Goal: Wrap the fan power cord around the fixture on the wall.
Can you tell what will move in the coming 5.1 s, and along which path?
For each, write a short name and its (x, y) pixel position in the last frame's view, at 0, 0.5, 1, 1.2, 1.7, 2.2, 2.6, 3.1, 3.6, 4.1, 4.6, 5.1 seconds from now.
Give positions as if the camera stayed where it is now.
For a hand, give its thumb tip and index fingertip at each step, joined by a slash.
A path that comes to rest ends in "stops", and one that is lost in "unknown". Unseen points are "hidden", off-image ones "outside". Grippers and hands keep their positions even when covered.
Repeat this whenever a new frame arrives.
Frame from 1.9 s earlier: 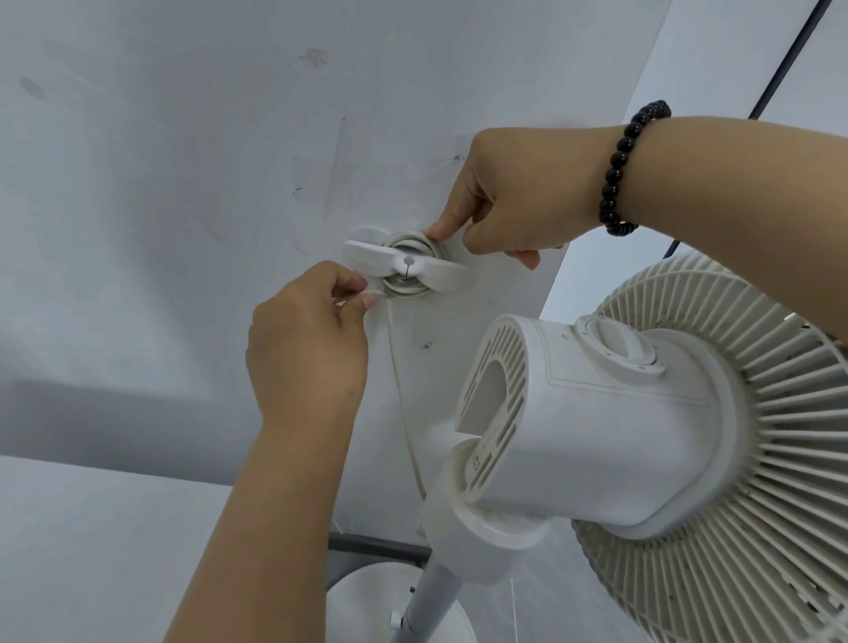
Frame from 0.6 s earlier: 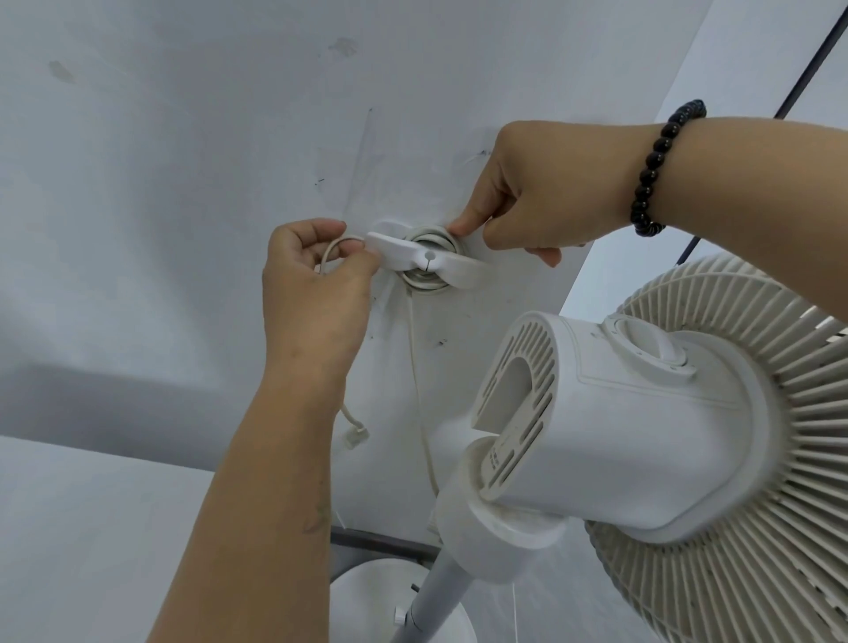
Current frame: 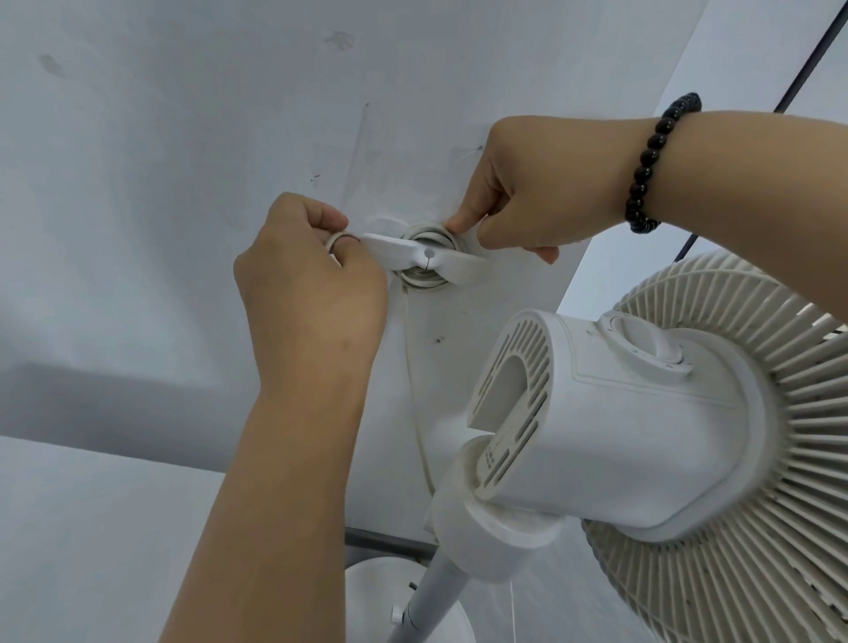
white fan power cord: (408, 285) (400, 229) (418, 275) (456, 265) (438, 218) (450, 228) (452, 229) (451, 230) (427, 233) (427, 283) (456, 306) (418, 301)
left hand: (336, 234)/(335, 213) (402, 228)/(407, 205) (421, 261)/(402, 188) (435, 267)/(400, 186) (408, 257)/(420, 210) (423, 260)/(429, 218) (428, 268)/(437, 219) (424, 264)/(430, 221) (449, 298)/(464, 293) (470, 297)/(486, 329) (458, 360)/(468, 343) (403, 347)/(389, 344)
right hand: (485, 225)/(448, 248) (479, 224)/(454, 250) (397, 241)/(458, 255) (430, 243)/(456, 250) (453, 201)/(464, 214) (474, 222)/(518, 255) (479, 233)/(507, 263) (476, 190)/(477, 236) (457, 227)/(481, 265) (455, 239)/(474, 271) (459, 267)/(468, 257) (457, 269)/(469, 261)

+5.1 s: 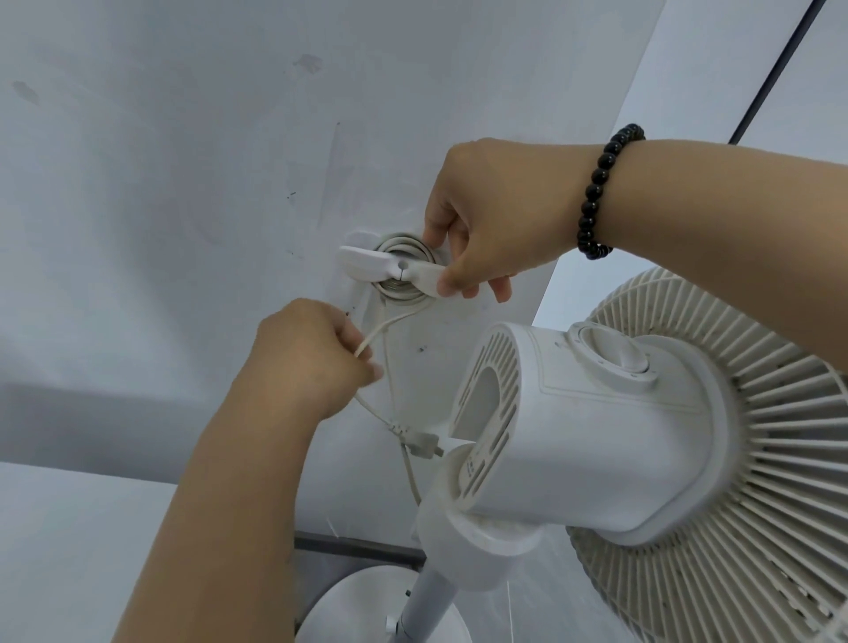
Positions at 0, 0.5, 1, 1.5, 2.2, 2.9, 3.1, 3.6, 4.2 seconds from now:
white fan power cord: (398, 313) (393, 298) (391, 296) (398, 298) (403, 297) (400, 247) (401, 247) (400, 248) (416, 258)
left hand: (384, 358)/(370, 356) (345, 286)/(339, 265) (348, 274)/(319, 260) (329, 240)/(346, 258) (362, 245)/(355, 233) (362, 256)/(397, 232) (360, 258)/(392, 227) (362, 262)/(403, 224) (365, 262)/(419, 228)
right hand: (432, 282)/(445, 273) (433, 283)/(446, 274) (432, 272)/(444, 273) (433, 268)/(448, 273) (449, 255)/(451, 280) (415, 229)/(353, 164) (417, 226)/(353, 192) (416, 231)/(402, 226) (436, 249)/(443, 244)

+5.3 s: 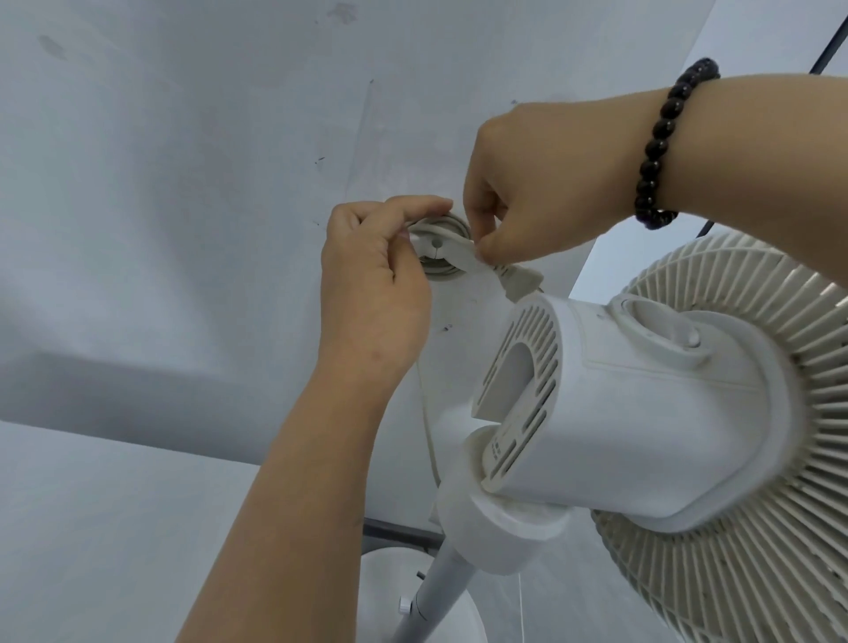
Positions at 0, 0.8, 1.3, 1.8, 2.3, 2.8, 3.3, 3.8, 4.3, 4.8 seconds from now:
white fan power cord: (450, 228) (445, 227) (448, 230) (445, 231) (442, 240) (440, 244) (446, 247) (439, 233) (428, 231) (426, 240)
left hand: (394, 229)/(456, 200) (400, 225)/(425, 217) (431, 264)/(448, 231) (428, 258)/(444, 238) (416, 253)/(434, 237) (399, 265)/(430, 237) (413, 251)/(448, 236) (418, 252)/(427, 229) (452, 252)/(390, 226) (449, 264)/(408, 216)
right hand: (480, 228)/(486, 219) (480, 247)/(503, 271) (448, 255)/(475, 267) (439, 265)/(485, 280) (447, 255)/(470, 274) (431, 252)/(449, 230) (449, 243)/(453, 235) (429, 243)/(411, 214) (419, 241)/(408, 204) (456, 258)/(445, 248)

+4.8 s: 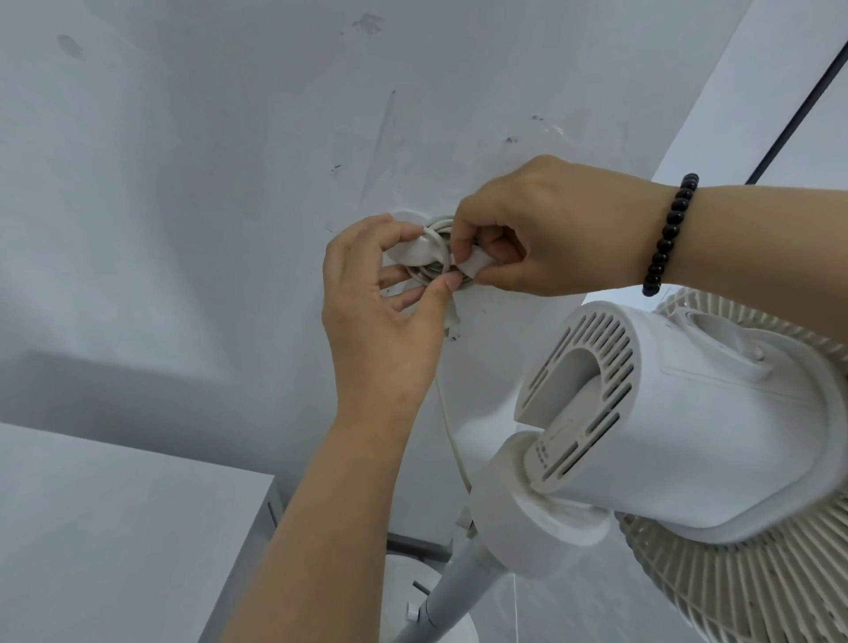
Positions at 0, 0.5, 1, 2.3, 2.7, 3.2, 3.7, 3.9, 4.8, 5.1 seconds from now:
white fan power cord: (440, 249) (442, 255) (441, 254) (453, 264) (447, 261) (447, 253) (446, 252) (443, 250) (441, 235) (442, 234)
left hand: (462, 274)/(424, 225) (453, 281)/(430, 232) (450, 271)/(427, 226) (446, 277)/(446, 253) (449, 278)/(446, 260) (451, 271)/(404, 223) (454, 270)/(406, 223) (454, 267)/(411, 226) (459, 262)/(402, 217) (460, 260)/(402, 225)
right hand: (470, 268)/(458, 258) (469, 264)/(456, 261) (478, 266)/(457, 256) (487, 270)/(468, 262) (479, 268)/(457, 260) (485, 265)/(464, 220) (454, 231)/(445, 213) (451, 232)/(448, 218) (438, 243)/(446, 224) (443, 239)/(451, 224)

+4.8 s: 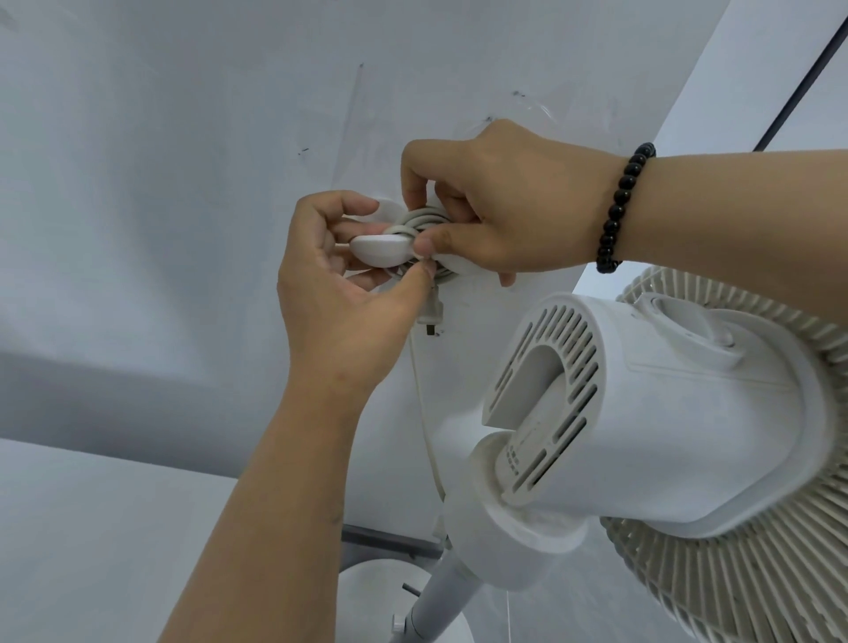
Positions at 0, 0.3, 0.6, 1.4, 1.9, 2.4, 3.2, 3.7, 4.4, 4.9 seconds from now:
white fan power cord: (416, 224) (417, 223) (422, 264) (418, 259) (412, 220) (421, 260) (423, 236) (417, 230) stops
left hand: (436, 253)/(372, 204) (438, 251)/(372, 213) (439, 274)/(418, 257) (442, 274)/(451, 260) (423, 259)/(405, 314) (408, 250)/(398, 233) (397, 250)/(395, 240) (397, 251)/(396, 238) (400, 248)/(396, 238) (416, 270)/(402, 250)
right hand: (413, 233)/(422, 212) (418, 228)/(427, 212) (416, 230)/(424, 214) (413, 233)/(427, 218) (409, 227)/(417, 210) (409, 226)/(417, 208) (430, 243)/(421, 211) (417, 246)/(419, 209) (424, 240)/(419, 207) (435, 238)/(421, 217)

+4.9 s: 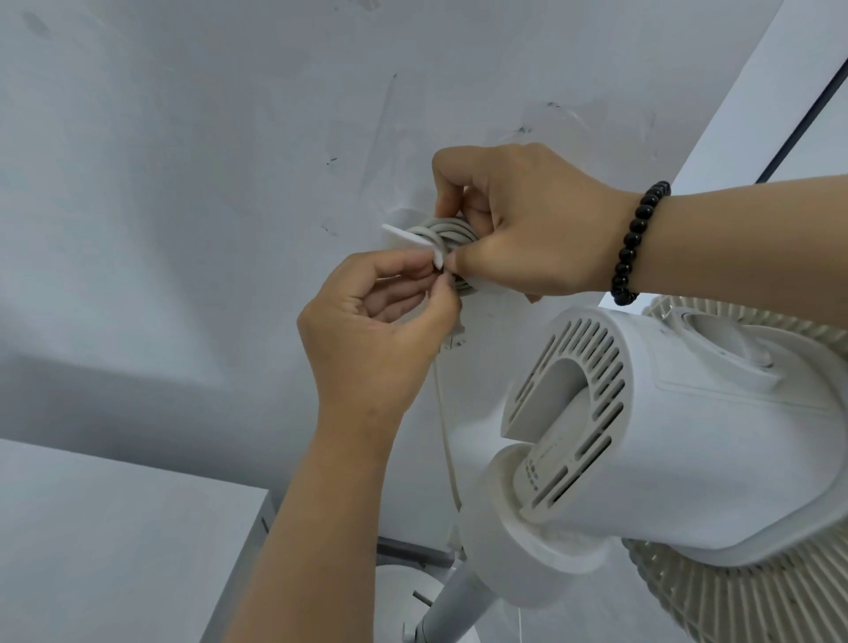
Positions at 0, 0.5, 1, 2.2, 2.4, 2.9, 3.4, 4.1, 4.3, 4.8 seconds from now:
white fan power cord: (447, 239) (443, 232) (442, 229) (448, 263) (450, 269) (447, 263) (442, 268) (430, 271) (423, 266) (428, 272)
left hand: (442, 279)/(428, 259) (442, 270)/(418, 253) (443, 269)/(430, 258) (436, 264)/(408, 244) (458, 278)/(447, 269) (459, 265)/(433, 262) (464, 271)/(395, 270) (453, 264)/(415, 266) (445, 262)/(411, 263) (465, 271)/(394, 219)
right hand: (462, 247)/(449, 226) (445, 242)/(448, 222) (444, 233)/(451, 223) (438, 227)/(451, 223) (438, 227)/(451, 222) (425, 228)/(447, 225) (422, 229)/(447, 223) (436, 232)/(453, 226) (432, 230)/(453, 224) (440, 227)/(449, 221)

